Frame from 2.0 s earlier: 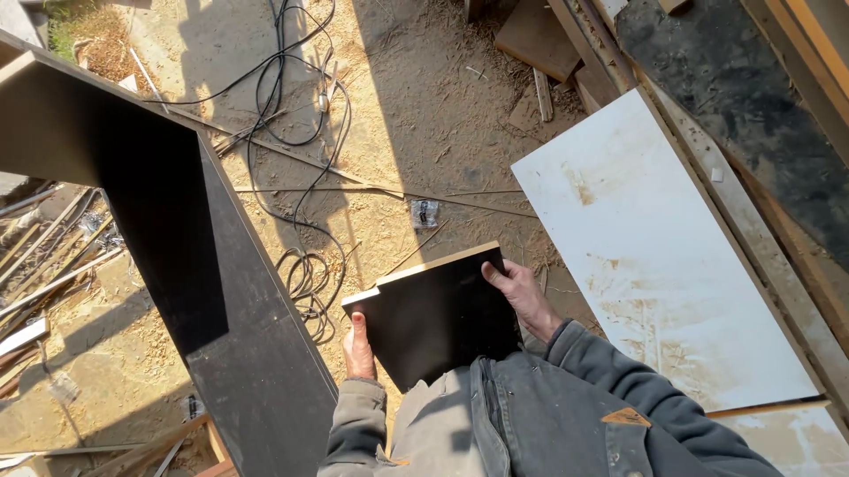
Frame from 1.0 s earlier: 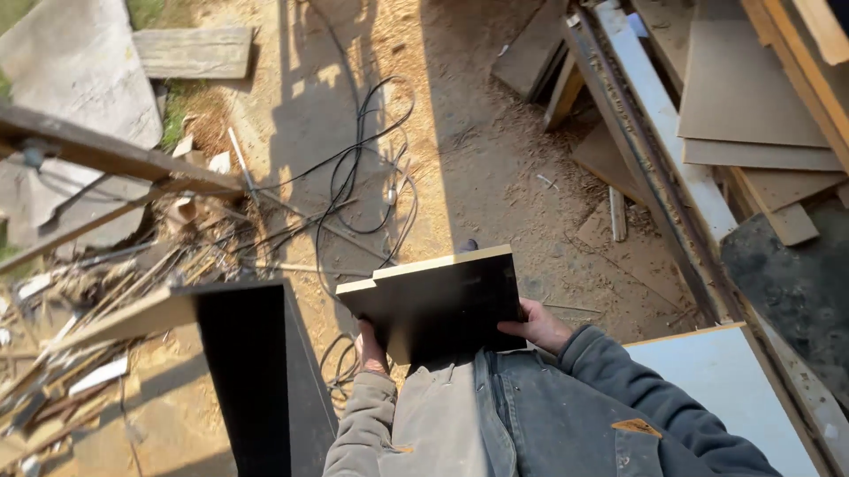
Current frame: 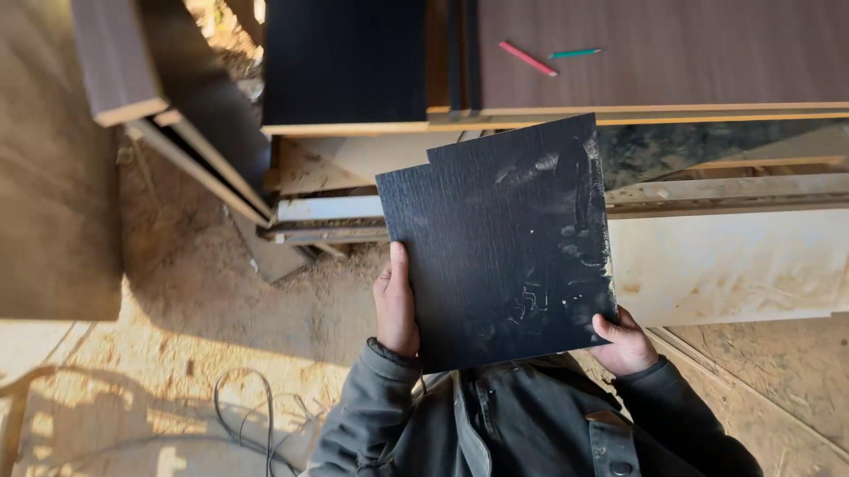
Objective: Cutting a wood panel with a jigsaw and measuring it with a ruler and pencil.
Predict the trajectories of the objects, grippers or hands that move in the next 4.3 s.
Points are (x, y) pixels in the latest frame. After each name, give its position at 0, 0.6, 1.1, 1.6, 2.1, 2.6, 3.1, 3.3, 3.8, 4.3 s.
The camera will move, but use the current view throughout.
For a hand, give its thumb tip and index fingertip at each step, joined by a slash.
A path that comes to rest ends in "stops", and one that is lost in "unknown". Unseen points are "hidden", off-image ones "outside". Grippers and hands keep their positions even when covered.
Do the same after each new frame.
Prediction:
dusty black panel with notched corner: (497, 245) (676, 82) hidden hidden hidden hidden (755, 71) stops
black panel with a short saw slot: (345, 64) (345, 64) (345, 64) (359, 80) (374, 130) (393, 166) (498, 235) (553, 267) (768, 345) outside
left hand: (398, 246)/(426, 246) (478, 193)/(487, 207) (344, 136)/(365, 154) (346, 146)/(355, 169) (306, 179)/(308, 172) (328, 249)/(323, 227) (391, 177)/(348, 134) (489, 173)/(468, 124) (770, 234)/(771, 192) outside
right hand: (597, 317)/(580, 286) (723, 174)/(710, 161) (687, 196)/(668, 201) (545, 168)/(519, 192) (432, 155)/(424, 151) (459, 181)/(449, 175) (576, 206)/(562, 195) (639, 279)/(632, 250) outside outside

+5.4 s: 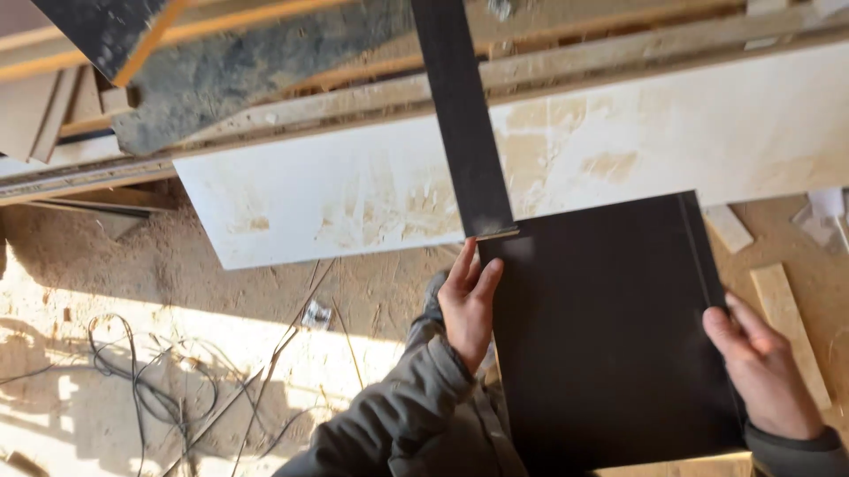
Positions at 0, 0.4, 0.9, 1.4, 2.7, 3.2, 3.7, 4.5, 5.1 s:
black panel with a short saw slot: (608, 334) (618, 328) (623, 329) stops
right hand: (714, 309)/(728, 291) (715, 302)/(723, 283) (726, 302)/(731, 285) (726, 304)/(729, 282) (726, 303)/(743, 283) (731, 309)/(744, 288) (725, 310)/(735, 286) (725, 312)/(742, 293) (731, 312)/(739, 282)

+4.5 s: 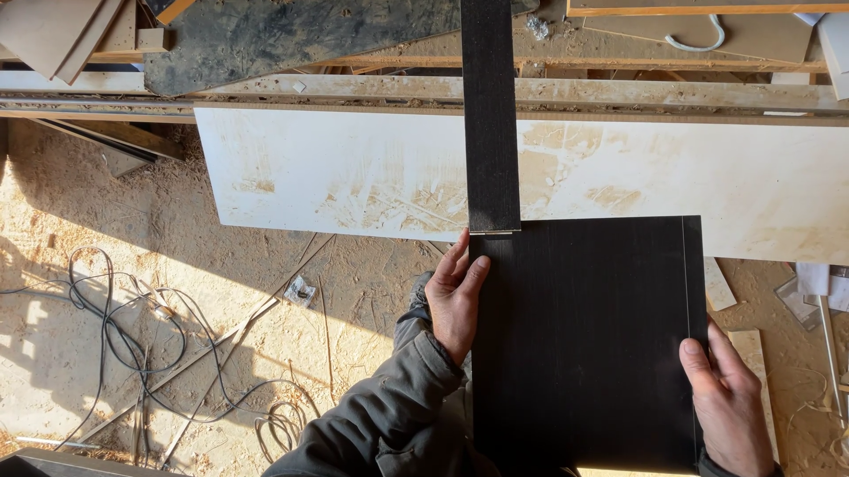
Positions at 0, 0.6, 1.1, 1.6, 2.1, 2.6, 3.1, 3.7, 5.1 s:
black panel with a short saw slot: (589, 344) (593, 347) (593, 348) (592, 346) (593, 350) (589, 357) (561, 338) (118, 374) (93, 255)
left hand: (483, 263)/(465, 230) (487, 265)/(468, 230) (487, 265)/(469, 230) (486, 264)/(469, 229) (488, 267)/(470, 232) (483, 277)/(466, 243) (395, 311)/(423, 332) outside/(54, 346) outside/(33, 301)
right hand: (688, 346)/(706, 334) (692, 346)/(706, 322) (693, 345)/(709, 327) (693, 346)/(713, 333) (693, 347)/(701, 318) (684, 356)/(687, 333) (630, 356)/(633, 337) (289, 289)/(297, 276) outside

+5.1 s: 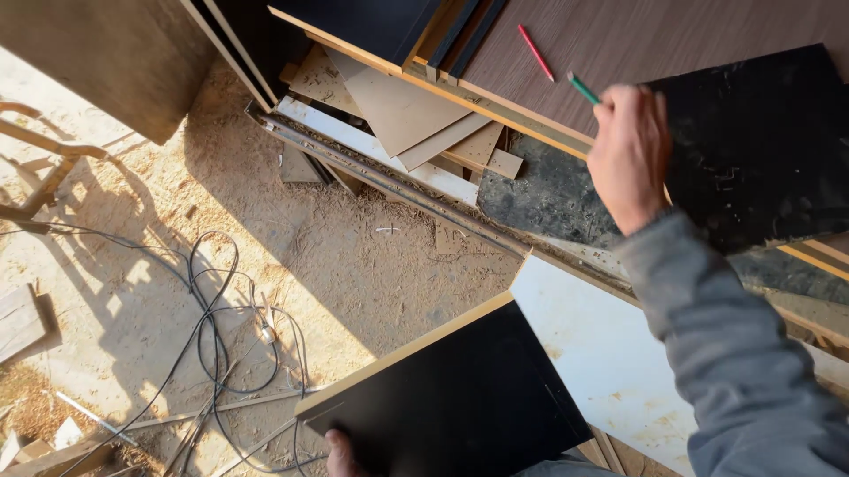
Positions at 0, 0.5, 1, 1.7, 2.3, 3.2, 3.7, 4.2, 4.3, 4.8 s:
black panel with a short saw slot: (451, 404) outside outside outside outside outside outside outside outside outside
green pencil: (585, 90) outside outside outside outside outside outside outside outside outside
left hand: (334, 459)/(358, 425) outside outside outside outside outside outside outside outside outside
right hand: (607, 116)/(612, 114) outside outside outside outside outside outside outside outside outside

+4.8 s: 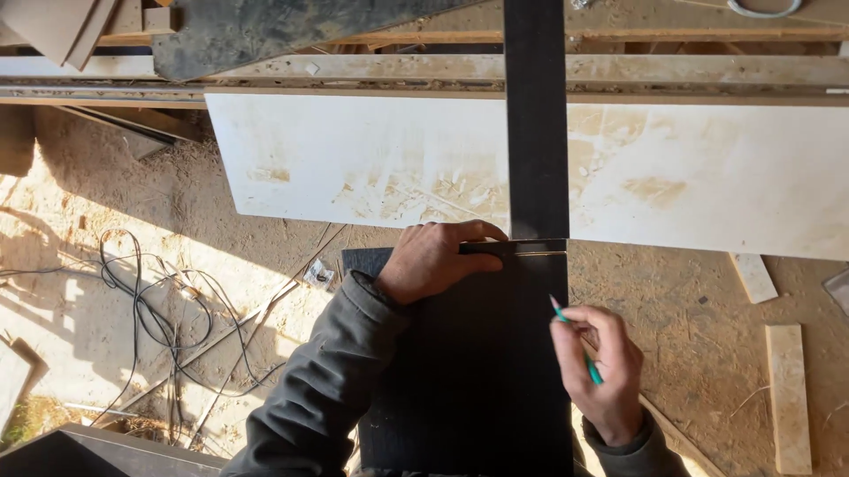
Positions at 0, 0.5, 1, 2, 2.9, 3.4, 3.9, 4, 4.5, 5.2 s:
green pencil: (577, 342) (556, 323) (563, 318) (567, 315) (553, 271) (557, 267) stops
right hand: (563, 324)/(567, 314) (533, 307)/(546, 295) (542, 302)/(552, 293) (543, 297)/(555, 288) (532, 263)/(541, 257) (535, 257)/(542, 256) stops

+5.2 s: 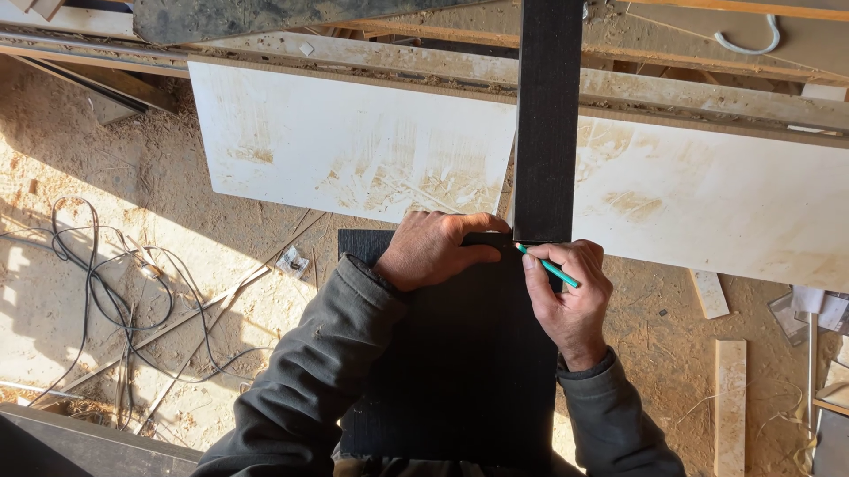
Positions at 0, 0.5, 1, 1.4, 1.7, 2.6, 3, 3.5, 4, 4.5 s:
black panel with a short saw slot: (447, 350) (451, 350) (459, 351) (459, 351) (458, 351) (454, 369) (398, 401) (252, 400) (188, 403) (168, 405)
green pencil: (548, 266) (562, 346) (566, 354) (568, 354) (570, 353) (579, 317) (499, 307) (266, 296) (183, 298) (156, 303)
left hand: (498, 258)/(502, 231) (498, 258)/(506, 230) (501, 258)/(509, 230) (502, 258)/(510, 229) (502, 255)/(506, 227) (500, 287)/(488, 252) (422, 323)/(406, 277) (259, 327)/(240, 294) (192, 332)/(176, 308) (169, 334)/(156, 310)
right hand: (530, 255)/(536, 253) (546, 334)/(547, 332) (550, 343)/(554, 339) (553, 342)/(557, 336) (556, 341)/(559, 335) (558, 304)/(555, 300) (468, 295)/(470, 296) (249, 292)/(259, 293) (172, 297)/(179, 297) (146, 303)/(155, 302)

